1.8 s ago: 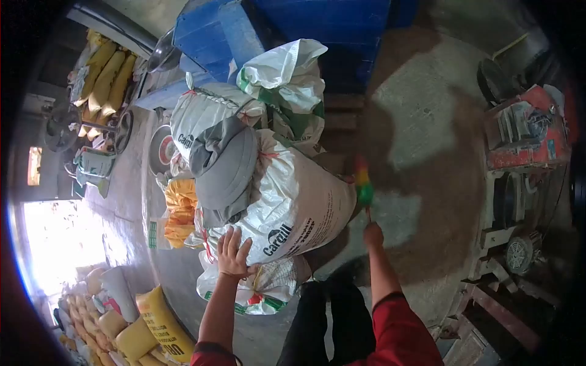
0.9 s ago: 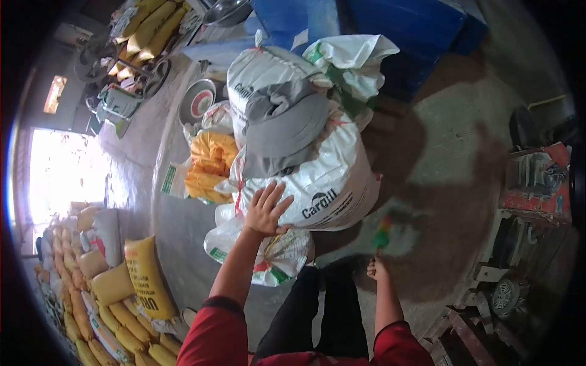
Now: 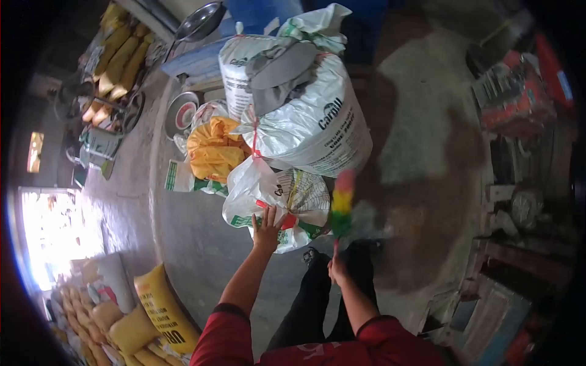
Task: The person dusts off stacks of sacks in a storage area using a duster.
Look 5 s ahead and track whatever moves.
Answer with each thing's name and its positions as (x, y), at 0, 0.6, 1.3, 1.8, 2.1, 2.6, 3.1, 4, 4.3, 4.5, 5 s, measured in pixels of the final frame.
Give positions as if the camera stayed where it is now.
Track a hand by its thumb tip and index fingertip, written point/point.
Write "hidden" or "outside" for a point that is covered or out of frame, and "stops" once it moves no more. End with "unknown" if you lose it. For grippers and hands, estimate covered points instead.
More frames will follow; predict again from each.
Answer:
pink, yellow and green feather duster: (342, 207) (334, 251) (323, 147) (353, 123) (421, 122) (360, 113) (350, 93) (391, 108) (357, 84) (397, 147) (364, 26)
left hand: (280, 241)/(283, 214) (296, 249)/(291, 217) (285, 205)/(279, 191) (284, 188)/(280, 174) (305, 124)/(284, 94) (334, 71)/(313, 56) (333, 73)/(314, 58) (330, 72)/(311, 59) (331, 72)/(311, 57) (329, 72)/(307, 58) (331, 108)/(308, 86)
right hand: (336, 251)/(330, 266) (336, 271)/(338, 272) (375, 202)/(380, 202) (375, 202)/(376, 207) (409, 192)/(400, 201) (381, 165)/(378, 169) (382, 137)/(380, 142) (397, 140)/(398, 145) (394, 124)/(395, 130) (408, 164)/(411, 169) (408, 101)/(406, 112)

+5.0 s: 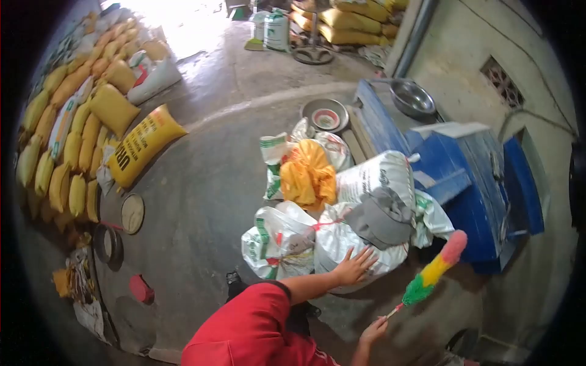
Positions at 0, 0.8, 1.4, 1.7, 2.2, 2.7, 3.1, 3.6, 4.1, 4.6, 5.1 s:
pink, yellow and green feather duster: (432, 272) (186, 154) (154, 104) (148, 89) (144, 58) (150, 39) (142, 44) (138, 48) (104, 56) (85, 66) (91, 61)
left hand: (364, 277)/(375, 257) (116, 249)/(115, 249) (120, 178)/(120, 183) (115, 127)/(118, 130) (125, 87)/(127, 90) (147, 68)/(149, 73) (139, 86)/(141, 89) (129, 70)/(129, 74) (112, 79)/(112, 82) (77, 77)/(75, 76) (82, 67)/(81, 66)
right hand: (385, 317)/(379, 318) (199, 209)/(204, 213) (172, 121)/(176, 124) (167, 97)/(170, 101) (156, 63)/(158, 66) (164, 37)/(166, 39) (156, 40)/(157, 42) (150, 42)/(151, 42) (117, 51)/(117, 52) (97, 64)/(97, 65) (101, 59)/(102, 60)

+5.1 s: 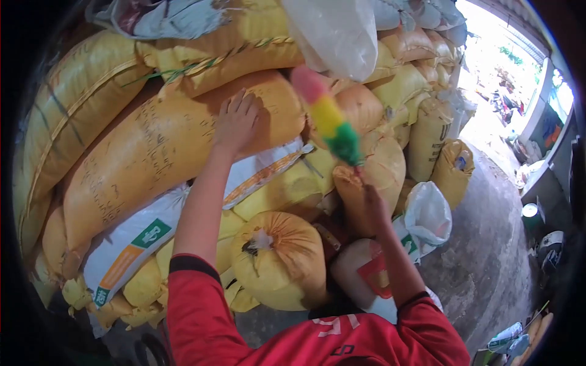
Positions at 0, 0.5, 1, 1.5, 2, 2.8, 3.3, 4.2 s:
pink, yellow and green feather duster: (327, 116) (376, 138) (379, 135) (359, 137) (353, 178) (372, 187) (349, 182) (338, 165)
left hand: (253, 118)/(253, 104) (283, 111)/(282, 92) stops
right hand: (369, 193)/(368, 190) (390, 194)/(389, 199) (383, 186)/(381, 191) (367, 188)/(366, 194) (369, 216)/(369, 226) (398, 225)/(399, 231) (384, 214)/(388, 220) (332, 202)/(331, 206)

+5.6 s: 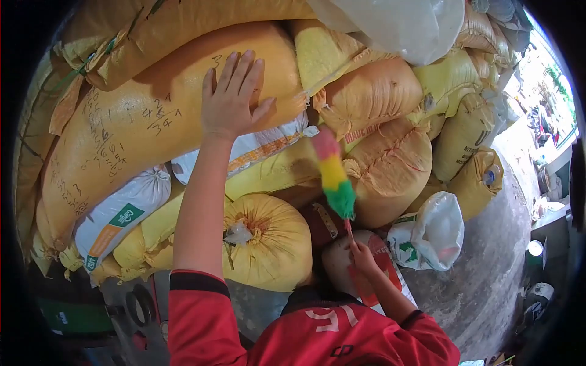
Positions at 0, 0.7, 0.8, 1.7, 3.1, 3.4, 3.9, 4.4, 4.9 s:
pink, yellow and green feather duster: (333, 173) (341, 168) (338, 178) (331, 197) (356, 241) (320, 190) (351, 257) (324, 199) (320, 203)
right hand: (353, 242)/(346, 249) (330, 218)/(326, 223) (331, 231)/(327, 236) (354, 248)/(355, 251) (373, 254)/(376, 254) (360, 239)/(363, 240) (371, 265)/(372, 263) (353, 247)/(353, 249) (354, 259)/(354, 263)

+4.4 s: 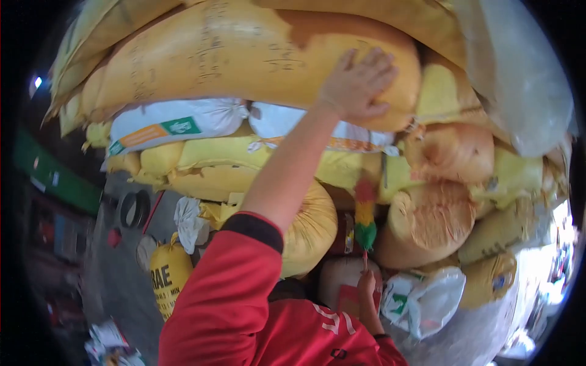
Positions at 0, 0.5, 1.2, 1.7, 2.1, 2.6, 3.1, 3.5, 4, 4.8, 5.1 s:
pink, yellow and green feather duster: (364, 215) (361, 216) (270, 170) (261, 173) (236, 131) (181, 118) (145, 133) (155, 191) (139, 171) (120, 194) (150, 96)
left hand: (386, 104)/(395, 70) (380, 121)/(391, 93) (186, 233)/(183, 226) (177, 248)/(176, 241) (170, 252)/(168, 244) (160, 266)/(158, 262) (156, 267)/(155, 264) (166, 279)/(166, 278) (199, 313)/(198, 315) (177, 293)/(174, 292) (166, 253)/(163, 249)
right hand: (364, 271)/(362, 272) (359, 282)/(357, 285) (270, 240)/(277, 241) (274, 244)/(277, 244) (239, 212)/(242, 219) (205, 178)/(213, 181) (181, 162)/(191, 163) (176, 178)/(184, 178) (163, 166)/(172, 165) (144, 182)/(152, 178) (182, 151)/(189, 154)

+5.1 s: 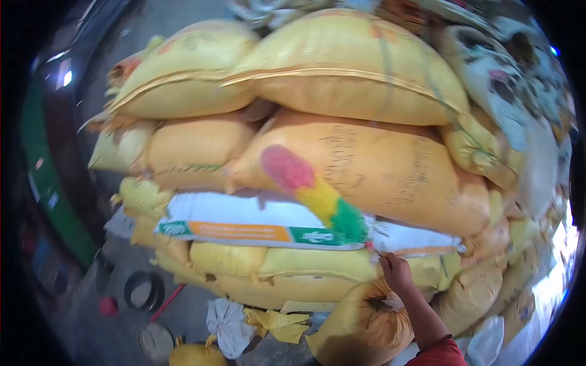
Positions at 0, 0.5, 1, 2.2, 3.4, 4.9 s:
pink, yellow and green feather duster: (319, 197) (482, 262) (476, 278) (517, 250) (503, 260) (430, 339)
left hand: (227, 360)/(220, 355) (267, 314)/(264, 306) (291, 317)/(290, 308) (467, 215)/(470, 202) (471, 215)/(473, 201) (466, 216)/(468, 202)
right hand: (381, 261)/(384, 264) (457, 321)/(452, 326) (454, 324)/(449, 328) (506, 282)/(500, 288) (487, 300)/(481, 305) (441, 358)/(441, 358)

